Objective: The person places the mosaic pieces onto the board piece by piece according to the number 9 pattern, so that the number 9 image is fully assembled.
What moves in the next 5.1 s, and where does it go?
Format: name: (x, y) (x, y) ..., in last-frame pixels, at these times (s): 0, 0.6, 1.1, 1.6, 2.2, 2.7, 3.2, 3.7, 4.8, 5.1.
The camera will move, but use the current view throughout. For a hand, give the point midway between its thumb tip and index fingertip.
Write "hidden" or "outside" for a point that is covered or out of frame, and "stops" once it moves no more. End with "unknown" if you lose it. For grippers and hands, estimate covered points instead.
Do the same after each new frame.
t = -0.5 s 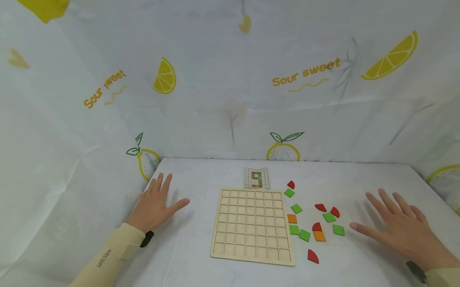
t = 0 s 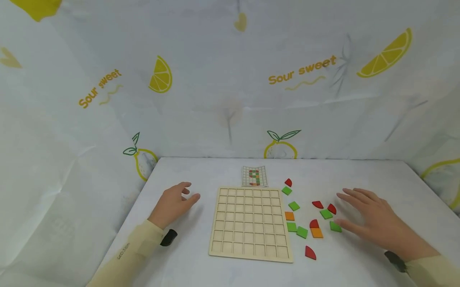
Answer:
red quarter-circle tile: (314, 224) (314, 224) (313, 224) (312, 222) (309, 216) (285, 207) (253, 200) (240, 198) stops
left hand: (199, 191) (220, 200) (221, 203) stops
right hand: (342, 210) (322, 224) (320, 226) (318, 225) (315, 221) (292, 210) (259, 201) (246, 200) stops

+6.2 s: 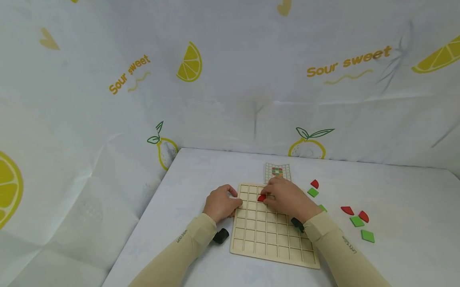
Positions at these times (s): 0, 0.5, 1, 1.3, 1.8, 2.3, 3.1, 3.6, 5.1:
green square tile: hidden hidden hidden (368, 237) (368, 237) (364, 233) (303, 201) (277, 196) (271, 199)
right hand: (269, 200) (269, 200) (304, 205) (360, 228) (380, 242) (378, 240) (313, 205) (285, 199) (280, 200)

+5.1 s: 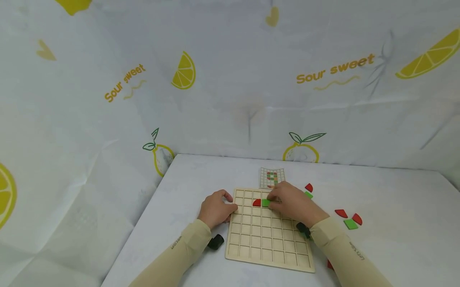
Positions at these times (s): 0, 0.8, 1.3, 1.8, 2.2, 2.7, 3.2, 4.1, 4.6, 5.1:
green square tile: (308, 195) (308, 195) (308, 195) (308, 195) (308, 195) (308, 195) (306, 195) (309, 197) (300, 199) (281, 205)
right hand: (275, 204) (295, 202) (339, 207) (345, 211) (326, 205) (316, 203) (316, 203) (317, 202) (309, 204) (289, 208)

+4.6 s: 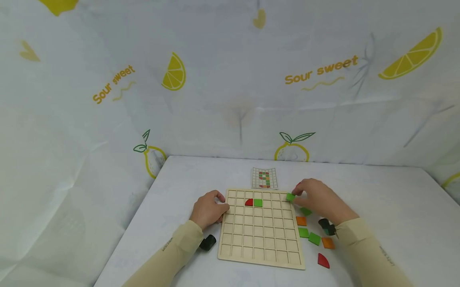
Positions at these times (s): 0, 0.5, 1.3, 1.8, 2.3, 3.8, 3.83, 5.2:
green square tile: (291, 198) (272, 204) (249, 211) stops
right hand: (299, 202) (281, 206) (257, 213) (257, 212) (259, 210) (306, 190) stops

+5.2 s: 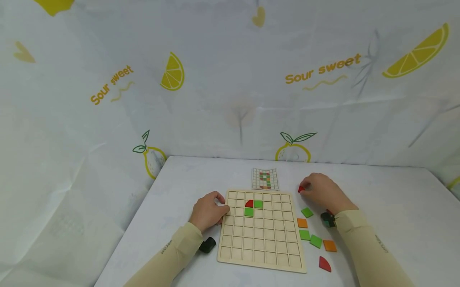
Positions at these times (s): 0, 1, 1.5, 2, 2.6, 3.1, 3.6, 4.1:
red quarter-circle tile: (301, 188) (273, 198) (268, 204) stops
right hand: (308, 193) (278, 202) (274, 208) (273, 207) (273, 206) (323, 214) (358, 235) (354, 232)

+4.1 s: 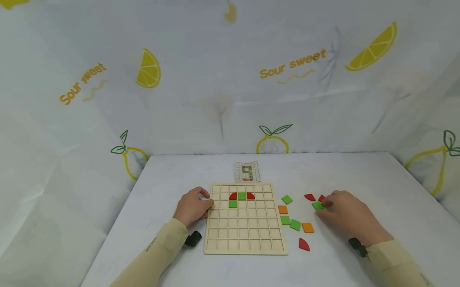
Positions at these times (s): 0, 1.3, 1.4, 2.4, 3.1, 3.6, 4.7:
green square tile: (318, 206) (289, 198) (285, 197) (254, 202) (251, 203) stops
right hand: (329, 213) (298, 202) (294, 202) (262, 204) (260, 206) (261, 206) (293, 199)

